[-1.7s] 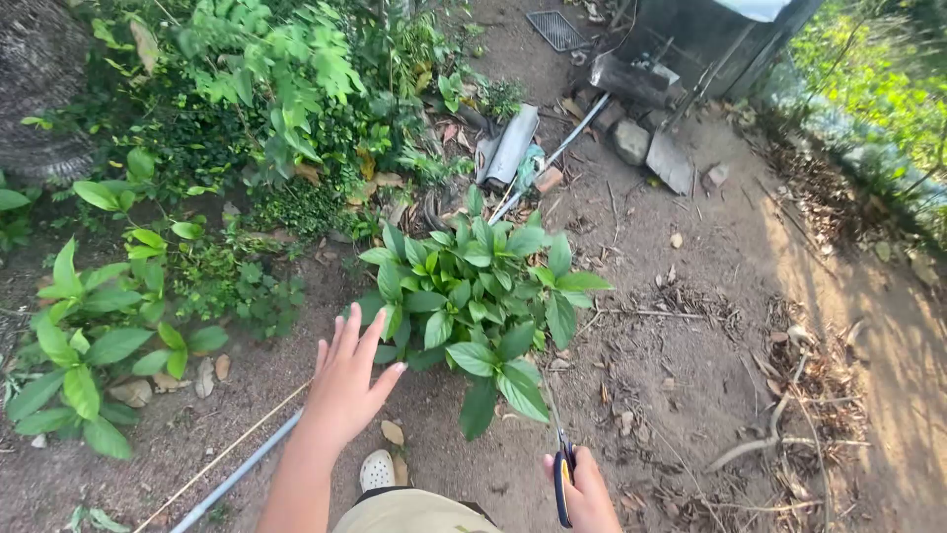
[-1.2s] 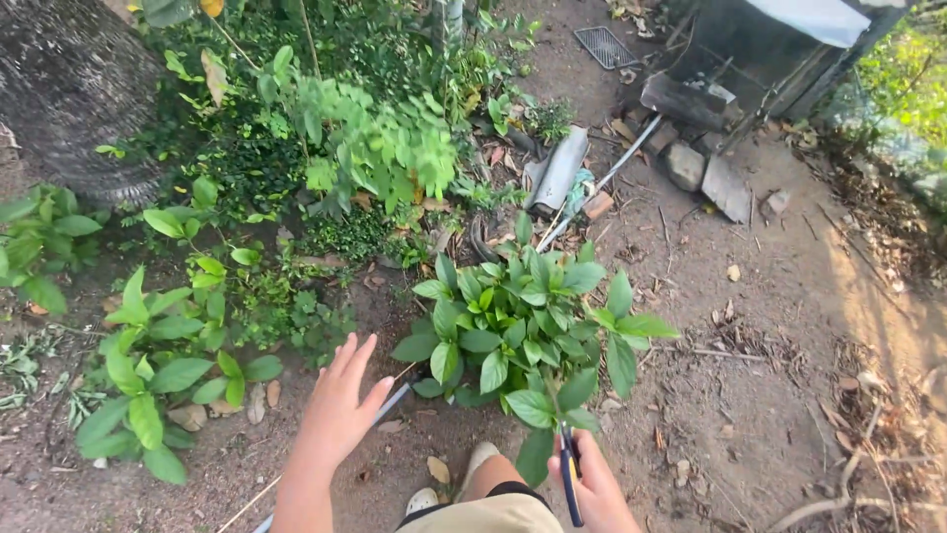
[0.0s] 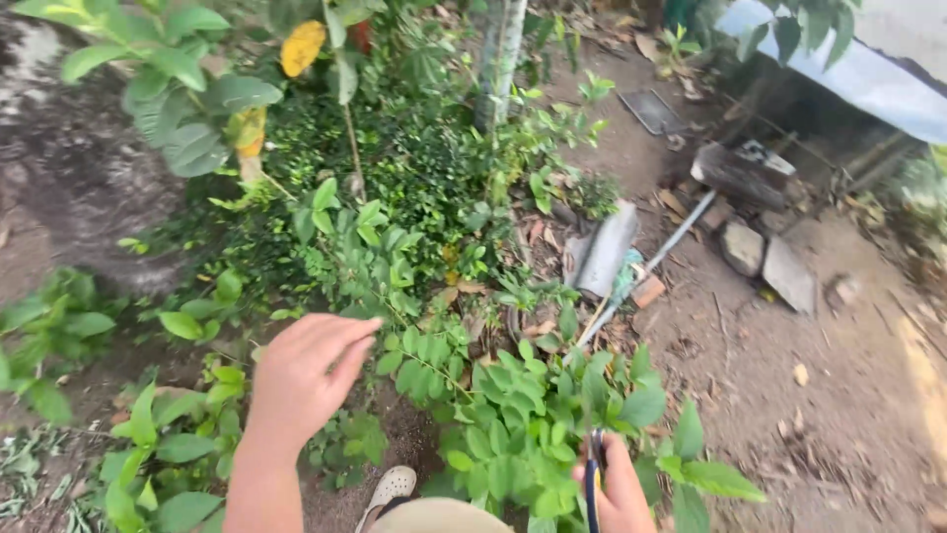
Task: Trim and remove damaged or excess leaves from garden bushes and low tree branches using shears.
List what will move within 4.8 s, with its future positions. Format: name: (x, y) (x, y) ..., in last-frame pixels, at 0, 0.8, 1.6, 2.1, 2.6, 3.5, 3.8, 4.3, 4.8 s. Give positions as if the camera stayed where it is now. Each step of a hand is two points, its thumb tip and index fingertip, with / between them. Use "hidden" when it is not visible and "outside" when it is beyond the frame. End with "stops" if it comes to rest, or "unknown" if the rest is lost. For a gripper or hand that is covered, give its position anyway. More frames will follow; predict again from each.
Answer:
blue-handled scissors: (595, 450) (567, 501) (484, 460) (520, 450) (505, 452) (464, 460) (505, 456) (456, 452) (488, 448)
thin branch with small leaves: (466, 392) (449, 426) (428, 324) (412, 327) (436, 332) (423, 339) (409, 325) (381, 268) (408, 297)
left hand: (369, 342)/(375, 320) (404, 381)/(410, 371) (350, 328)/(348, 318) (340, 331)/(341, 315) (370, 340)/(368, 325) (361, 349)/(360, 343) (348, 336)/(344, 329) (338, 302)/(333, 300) (361, 330)/(357, 329)
right hand: (577, 471)/(588, 441) (536, 510)/(564, 499) (458, 484)/(482, 442) (492, 445)/(506, 452) (486, 436)/(510, 409) (442, 442)/(477, 424) (480, 453)/(491, 459) (426, 456)/(460, 425) (464, 446)/(475, 445)

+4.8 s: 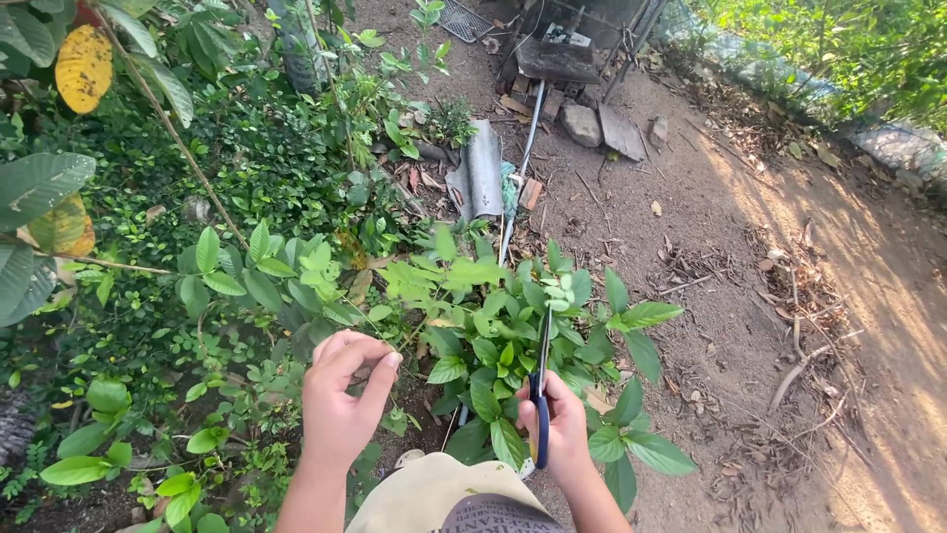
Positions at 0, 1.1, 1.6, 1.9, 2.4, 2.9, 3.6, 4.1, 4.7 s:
blue-handled scissors: (539, 391) (517, 411) (528, 407) (530, 395) (529, 410) (554, 397) (534, 400) (532, 409) (501, 418)
thin branch with small leaves: (422, 303) (461, 337) (452, 324) (462, 338) (448, 331) (443, 317) (426, 312) (449, 328) (444, 320)
left hand: (394, 359)/(389, 360) (424, 390)/(418, 382) (408, 373)/(400, 369) (428, 390)/(421, 385) (423, 382)/(411, 380) (422, 373)/(410, 371) (422, 374)/(414, 368) (440, 387)/(431, 383) (452, 394)/(442, 389)
right hand: (521, 401)/(523, 395) (504, 426)/(507, 370) (513, 422)/(510, 395) (503, 412)/(525, 381) (504, 427)/(520, 388) (534, 414)/(543, 387) (520, 426)/(526, 400) (508, 428)/(530, 414) (484, 445)/(510, 429)

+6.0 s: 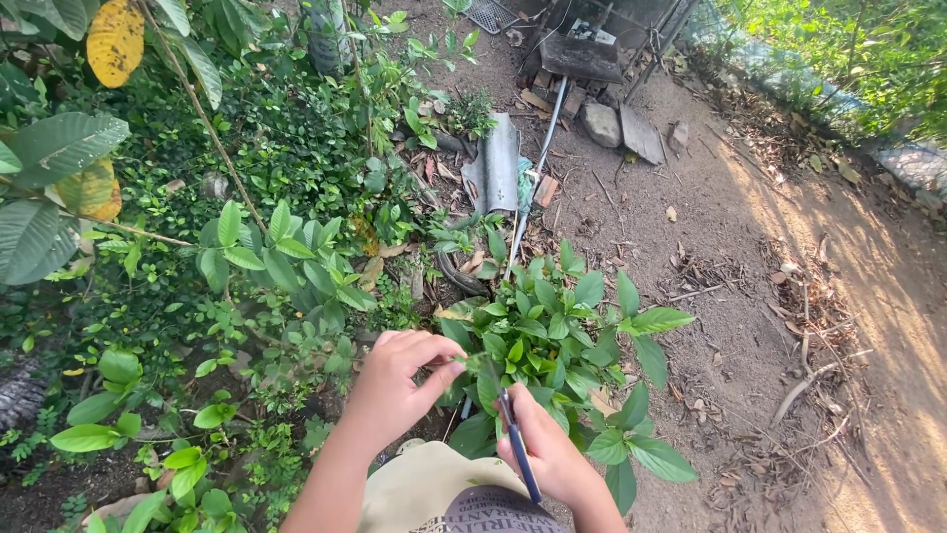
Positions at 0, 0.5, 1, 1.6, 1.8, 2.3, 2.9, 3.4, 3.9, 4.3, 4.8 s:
blue-handled scissors: (507, 415) (495, 405) (490, 416) (497, 394) (476, 397) (452, 395) (443, 410) (392, 410) (386, 386) (380, 372) (362, 369)
thin branch with small leaves: (460, 360) (448, 370) (422, 348) (202, 392) (160, 451) (218, 485) (265, 396) (205, 343) (182, 331) (195, 320) (146, 328)
left hand: (461, 367)/(456, 357) (457, 377)/(447, 368) (431, 360)/(436, 340) (271, 421)/(261, 381) (231, 472)/(239, 423) (299, 491)/(291, 472) (332, 434)/(339, 420) (291, 368)/(293, 356) (274, 358)/(276, 349) (307, 348)/(304, 344) (271, 350)/(268, 353)
right hand: (500, 441)/(503, 408) (483, 430)/(502, 423) (471, 453)/(502, 420) (483, 455)/(478, 384) (464, 456)/(456, 384) (451, 444)/(432, 403) (451, 459)/(431, 413) (402, 450)/(374, 408) (408, 413)/(383, 404) (409, 391)/(378, 390) (381, 385)/(385, 389)

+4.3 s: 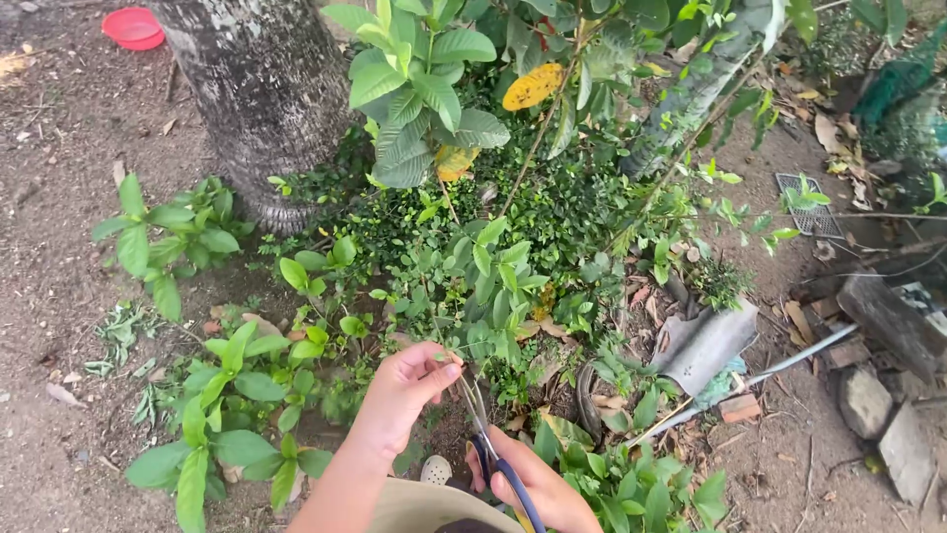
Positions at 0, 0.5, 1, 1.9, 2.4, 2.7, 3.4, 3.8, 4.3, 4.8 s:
blue-handled scissors: (482, 441) (472, 424) (476, 434) (479, 449) (477, 436) (482, 433) (499, 435) (501, 430) (525, 419) (470, 426)
thin branch with small leaves: (428, 303) (403, 284) (418, 298) (435, 323) (576, 226) (576, 226) (576, 226) (624, 247) (379, 266) (319, 325)
left hand: (455, 371)/(456, 366) (435, 350)/(431, 350) (445, 360)/(443, 358) (455, 387)/(449, 386) (467, 400)/(463, 406) (439, 386)/(439, 390) (528, 277)/(521, 235) (618, 246)/(617, 235) (345, 291)/(341, 279) (262, 392)/(257, 377)
right hand: (492, 485)/(467, 450) (476, 454)/(471, 454) (484, 472)/(463, 453) (474, 481)/(467, 467) (468, 468)/(472, 459) (479, 461)/(472, 451) (489, 456)/(483, 441) (494, 454)/(485, 432) (522, 433)/(500, 424) (460, 454)/(456, 441)

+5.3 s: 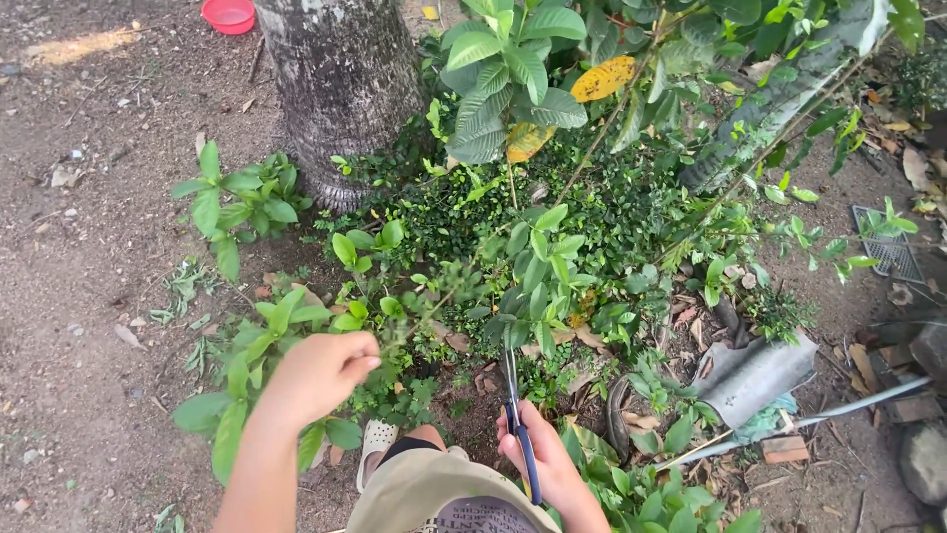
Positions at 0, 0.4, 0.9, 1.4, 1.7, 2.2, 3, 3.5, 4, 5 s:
blue-handled scissors: (515, 413) (517, 414) (527, 419) (558, 403) (556, 398) (536, 403) (545, 415) (528, 420) (525, 419) (427, 440)
thin branch with small leaves: (436, 303) (503, 305) (529, 296) (597, 194) stops
short green stem cutting: hidden hidden hidden (531, 370) (516, 353) (511, 356) (504, 364) (469, 347) (401, 356) (365, 373)
left hand: (373, 360)/(367, 361) (473, 366)/(477, 375) (514, 359)/(517, 365) (538, 378)/(538, 384) (518, 362)/(521, 368) (514, 362)/(514, 370) (492, 365)/(495, 360) (459, 351)/(466, 344) (387, 364)/(394, 354) (352, 376)/(350, 375)
right hand: (501, 437)/(501, 426) (510, 439)/(502, 432) (523, 458)/(505, 420) (551, 415)/(535, 413) (551, 409)/(534, 409) (517, 427)/(520, 396) (531, 430)/(525, 412) (516, 438)/(514, 421) (512, 434)/(516, 425) (405, 459)/(427, 450)

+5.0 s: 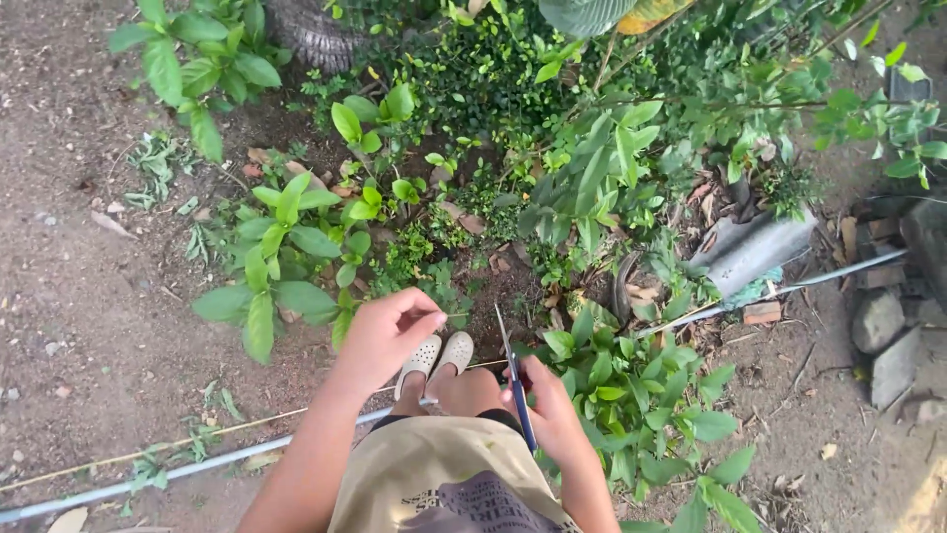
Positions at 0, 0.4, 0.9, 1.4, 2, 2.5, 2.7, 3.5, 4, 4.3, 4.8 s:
blue-handled scissors: (513, 370) (530, 384) (531, 402) (544, 441) outside outside outside outside outside outside outside
short green stem cutting: (451, 314) (440, 316) (446, 316) (483, 330) (559, 430) (595, 498) outside outside outside outside outside
left hand: (440, 319)/(434, 316) (431, 314)/(431, 307) (436, 313)/(440, 307) (471, 331)/(476, 321) (548, 434)/(549, 423) (585, 505)/(582, 490) outside/(556, 531) outside outside outside outside
right hand: (497, 392)/(511, 377) (516, 403)/(531, 392) (514, 422)/(534, 414) (525, 458)/(547, 457) outside outside outside outside outside outside outside

